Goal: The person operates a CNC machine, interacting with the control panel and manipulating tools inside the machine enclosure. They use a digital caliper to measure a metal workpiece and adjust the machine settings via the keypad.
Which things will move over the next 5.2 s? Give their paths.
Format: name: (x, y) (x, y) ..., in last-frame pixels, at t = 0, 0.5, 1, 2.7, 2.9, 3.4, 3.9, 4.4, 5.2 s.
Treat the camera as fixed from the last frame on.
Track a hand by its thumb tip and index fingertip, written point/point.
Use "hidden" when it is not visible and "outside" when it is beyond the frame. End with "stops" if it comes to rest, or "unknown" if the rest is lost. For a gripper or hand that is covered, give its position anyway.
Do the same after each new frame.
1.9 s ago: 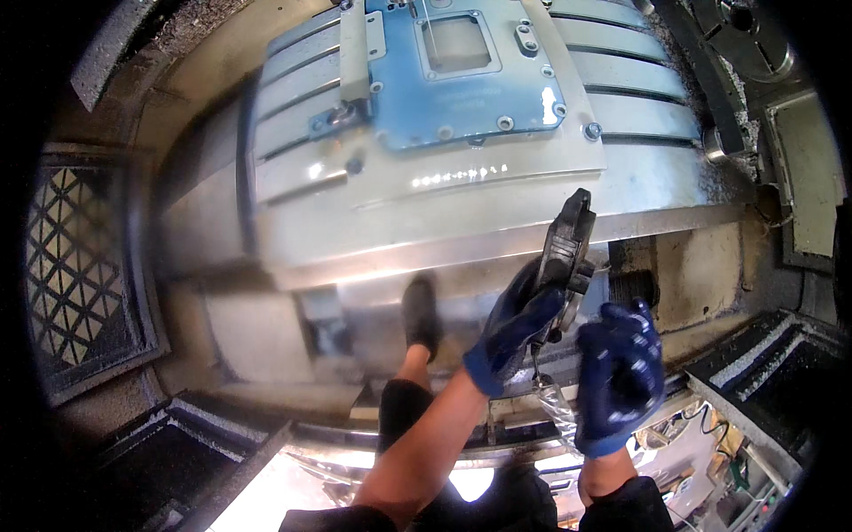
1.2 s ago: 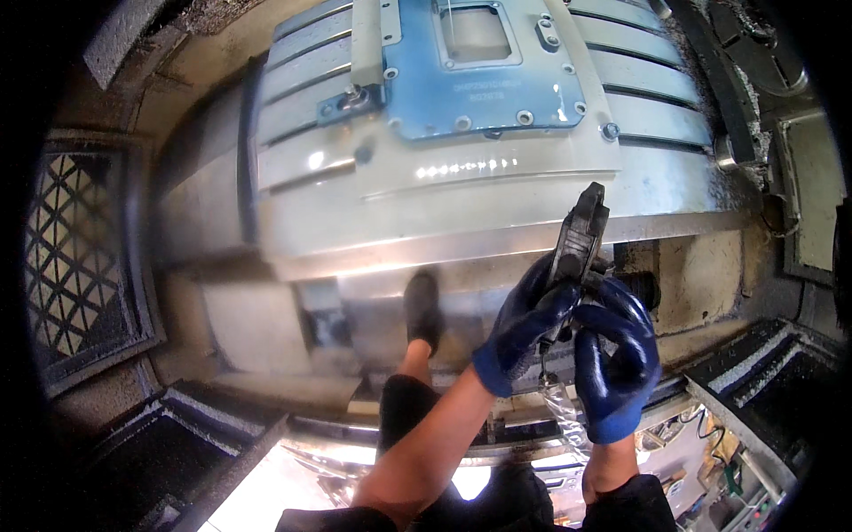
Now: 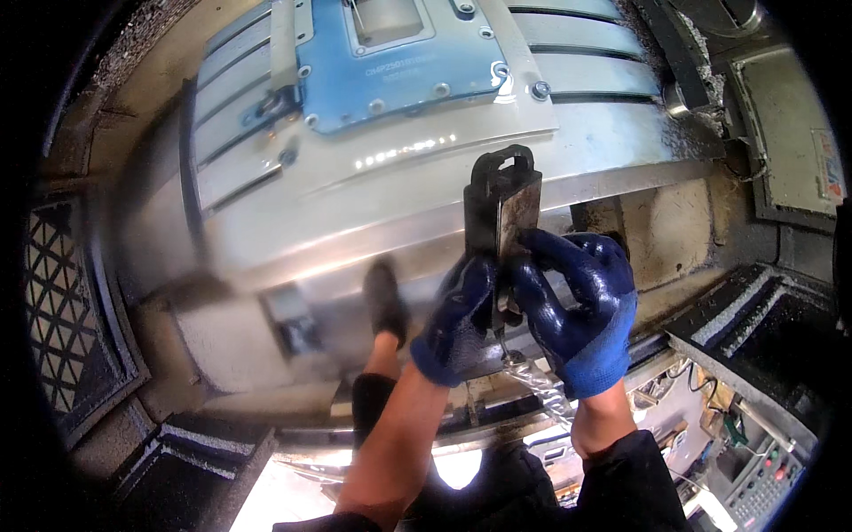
black handheld CNC jog pendant with handwheel: (503, 233) (505, 230) (506, 231) (486, 252) (463, 297) (408, 326) (388, 320) (383, 334) (373, 337)
left hand: (479, 263)/(505, 235) (494, 263)/(513, 229) (500, 264)/(514, 225) (483, 285)/(470, 230) (250, 205)/(282, 139) outside outside outside outside
right hand: (534, 275)/(536, 241) (531, 298)/(545, 257) (529, 299)/(552, 251) (461, 333)/(473, 280) (457, 363)/(467, 300) (424, 384)/(429, 319) (416, 355)/(408, 317) (409, 356)/(401, 332) (403, 360)/(393, 333)

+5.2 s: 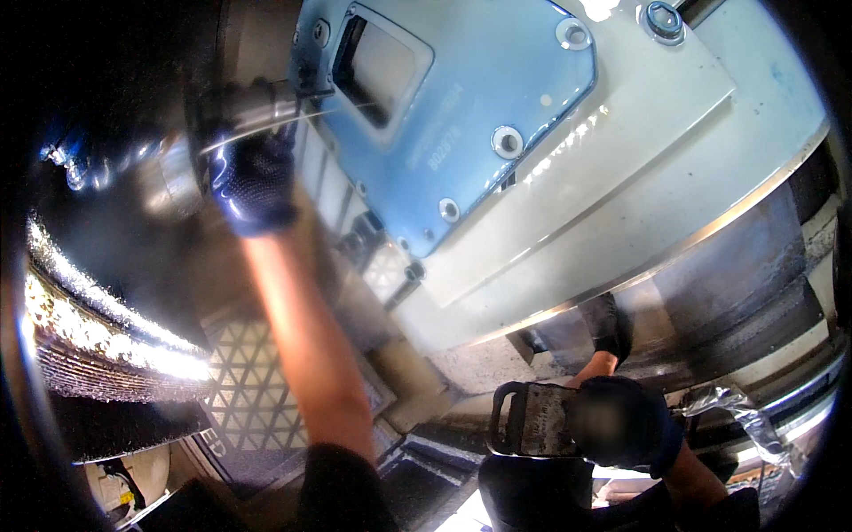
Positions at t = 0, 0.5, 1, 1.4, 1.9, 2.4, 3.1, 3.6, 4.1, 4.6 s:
black handheld CNC jog pendant with handwheel: (555, 420) (556, 420) (560, 416) (562, 416) (562, 415) (560, 416) (560, 414) (562, 509) hidden hidden
left hand: (213, 133)/(224, 98) (212, 131)/(223, 98) (215, 132)/(223, 99) (215, 132)/(223, 97) (215, 135)/(221, 102) (217, 137)/(220, 101) (215, 137)/(221, 104) (267, 214)/(274, 178) unknown
right hand: (582, 443)/(577, 412) (582, 453)/(588, 395) (587, 448)/(596, 382) (586, 453)/(597, 380) (587, 451)/(598, 380) (587, 454)/(598, 377) (589, 454)/(599, 377) outside/(601, 488) unknown

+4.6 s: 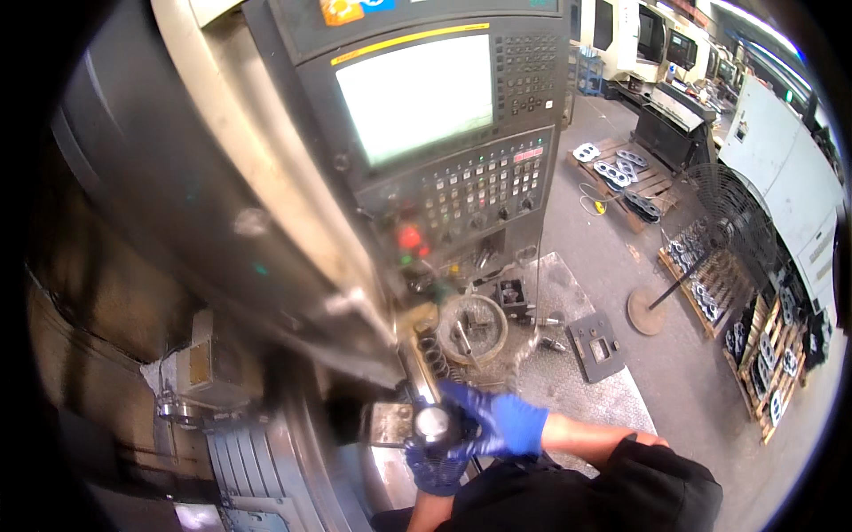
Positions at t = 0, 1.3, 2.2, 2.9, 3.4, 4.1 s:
black handheld CNC jog pendant with handwheel: (409, 424) (474, 371) (496, 328) (463, 320) stops
left hand: (399, 439)/(431, 406) (515, 388)/(478, 353) (515, 346)/(497, 324) (485, 339)/(476, 330) (476, 331)/(469, 327) (479, 326)/(470, 323)
right hand: (456, 443)/(449, 374) (520, 242)/(527, 253) (534, 278)/(535, 281) (492, 274)/(489, 272) (528, 202)/(524, 205) (535, 198)/(530, 200)

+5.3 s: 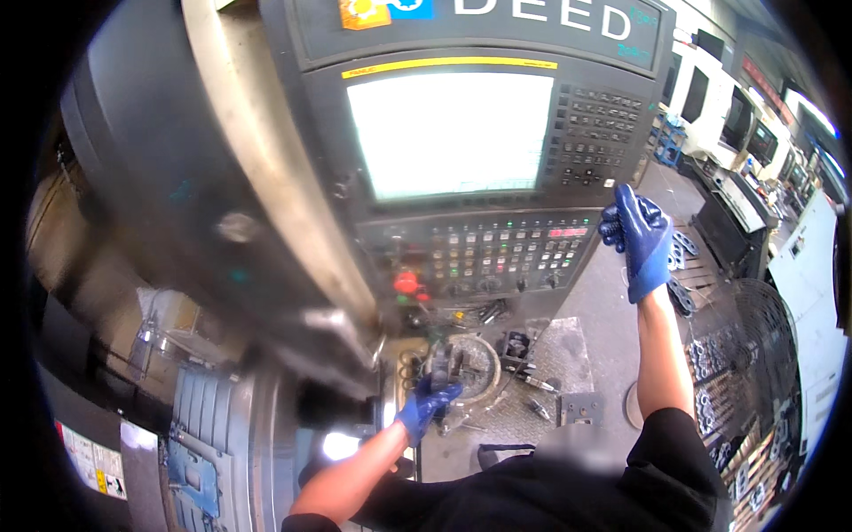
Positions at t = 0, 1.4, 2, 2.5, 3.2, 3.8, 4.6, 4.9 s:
right hand: (619, 186)/(608, 206) (601, 189)/(596, 212) (585, 188)/(581, 211) (606, 171)/(599, 190) (615, 116)/(613, 138) (523, 205)/(517, 232) (446, 201)/(435, 239) (443, 204)/(435, 232)

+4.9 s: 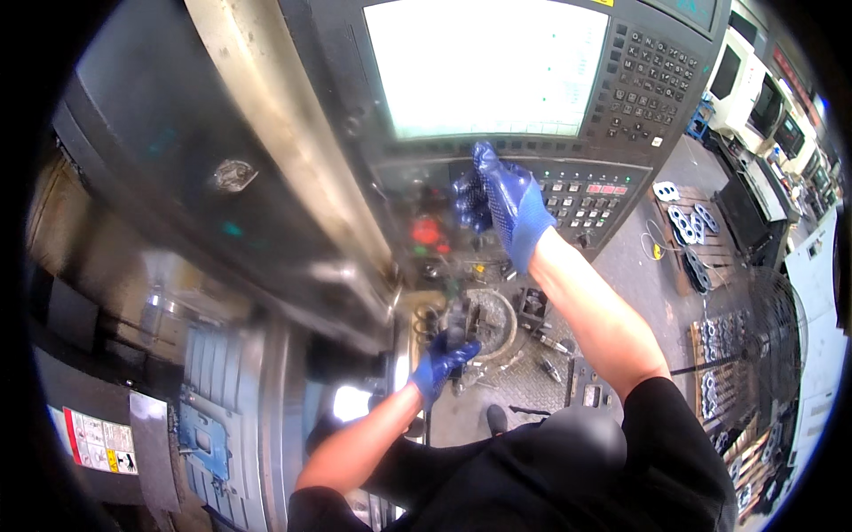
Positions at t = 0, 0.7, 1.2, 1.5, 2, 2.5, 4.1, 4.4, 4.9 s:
right hand: (475, 148)/(464, 178) (603, 152)/(586, 176) (655, 93)/(642, 115) (660, 82)/(647, 101) (680, 89)/(669, 104) (475, 166)/(461, 202) (472, 239)/(470, 257) (480, 260)/(492, 261) (475, 245)/(479, 259)

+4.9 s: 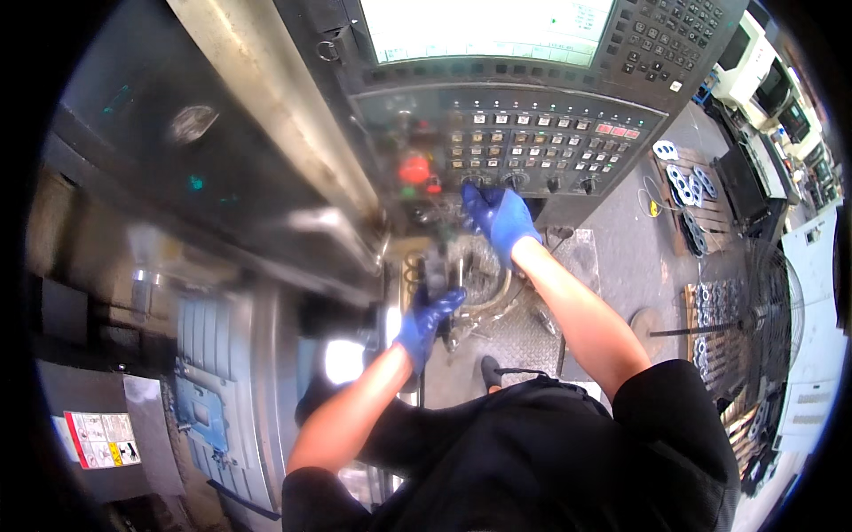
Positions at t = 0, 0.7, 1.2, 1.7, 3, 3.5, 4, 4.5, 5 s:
black handheld CNC jog pendant with handwheel: (435, 277) (448, 269) (466, 260) (452, 260) (459, 286) (447, 275) (444, 276) stops
left hand: (459, 294)/(452, 281) (468, 290)/(464, 276) (484, 277)/(466, 259) (474, 273)/(457, 262) (474, 301)/(477, 298) (466, 288)/(468, 282) (459, 290)/(463, 284) stops
right hand: (470, 186)/(474, 202) (480, 137)/(472, 163) (503, 126)/(496, 152) (502, 120)/(498, 146) (465, 329)/(476, 298) (522, 213)/(504, 220) (485, 184)/(473, 183) (500, 202)/(492, 201) (669, 129)/(650, 125)

